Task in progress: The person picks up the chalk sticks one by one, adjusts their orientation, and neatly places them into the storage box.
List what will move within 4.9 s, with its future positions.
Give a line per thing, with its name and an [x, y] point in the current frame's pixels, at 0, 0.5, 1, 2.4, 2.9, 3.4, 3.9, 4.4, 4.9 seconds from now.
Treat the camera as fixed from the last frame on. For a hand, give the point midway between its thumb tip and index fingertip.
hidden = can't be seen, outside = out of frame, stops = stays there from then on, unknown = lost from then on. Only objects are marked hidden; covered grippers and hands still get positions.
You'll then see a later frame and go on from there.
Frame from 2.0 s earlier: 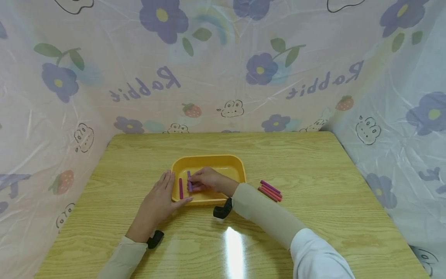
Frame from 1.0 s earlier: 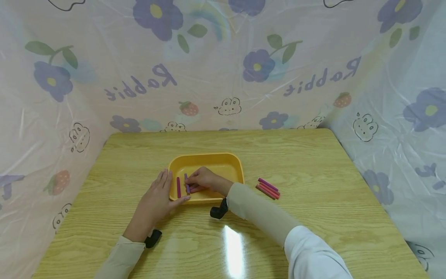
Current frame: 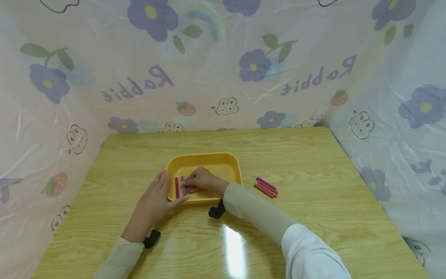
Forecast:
right hand: [183, 185] [184, 185] [184, 184] [197, 163] [240, 159] [256, 169] [265, 177] [265, 179] [263, 183]

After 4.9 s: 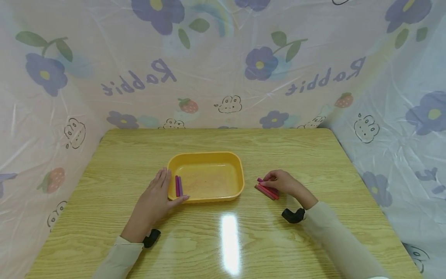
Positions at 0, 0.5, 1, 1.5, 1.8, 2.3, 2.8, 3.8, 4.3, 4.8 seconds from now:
magenta chalk stick: [268, 184] [267, 185] [267, 184] [267, 184] [266, 183] [267, 182] [273, 173] [268, 169] [264, 167] [259, 166]
right hand: [265, 184] [266, 183] [265, 183] [265, 183] [265, 182] [266, 180] [273, 170] [270, 165] [266, 165] [260, 164]

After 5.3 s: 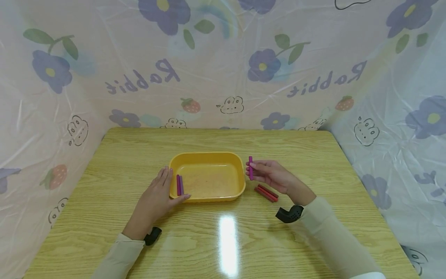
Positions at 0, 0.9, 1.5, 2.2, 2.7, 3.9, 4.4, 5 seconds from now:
magenta chalk stick: [251, 168] [239, 174] [228, 177] [219, 178] [212, 180] [197, 182] [193, 182] [192, 183]
right hand: [252, 167] [239, 171] [229, 174] [219, 176] [211, 178] [196, 180] [191, 182] [191, 182]

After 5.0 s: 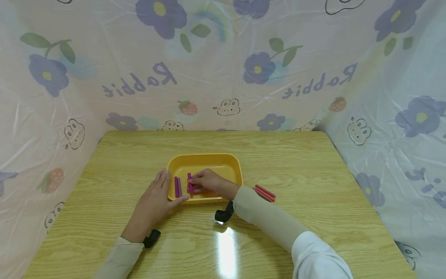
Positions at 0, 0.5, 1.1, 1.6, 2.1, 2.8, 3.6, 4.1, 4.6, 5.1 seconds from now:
right hand: [189, 183] [190, 184] [189, 185] [189, 185] [189, 185] [189, 184] [191, 176] [200, 170] [222, 165] [247, 170]

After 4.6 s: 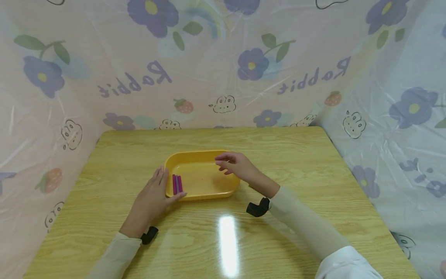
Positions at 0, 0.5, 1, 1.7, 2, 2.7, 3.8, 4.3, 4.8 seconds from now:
right hand: [218, 162] [243, 166] [258, 175] [261, 184] [262, 187] [261, 190] [259, 192] [258, 188] [258, 185]

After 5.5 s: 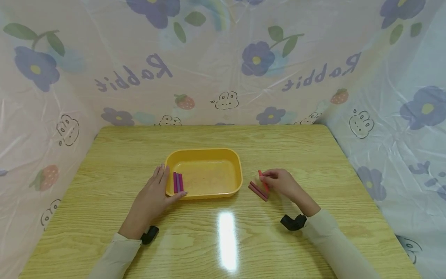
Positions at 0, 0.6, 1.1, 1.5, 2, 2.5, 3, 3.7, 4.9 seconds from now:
coral red chalk stick: [263, 181] [264, 179] [264, 177] [263, 176] [259, 172] [254, 173] [247, 172] [236, 173] [226, 172]
right hand: [263, 178] [264, 176] [265, 174] [264, 172] [260, 169] [254, 170] [247, 168] [237, 169] [226, 169]

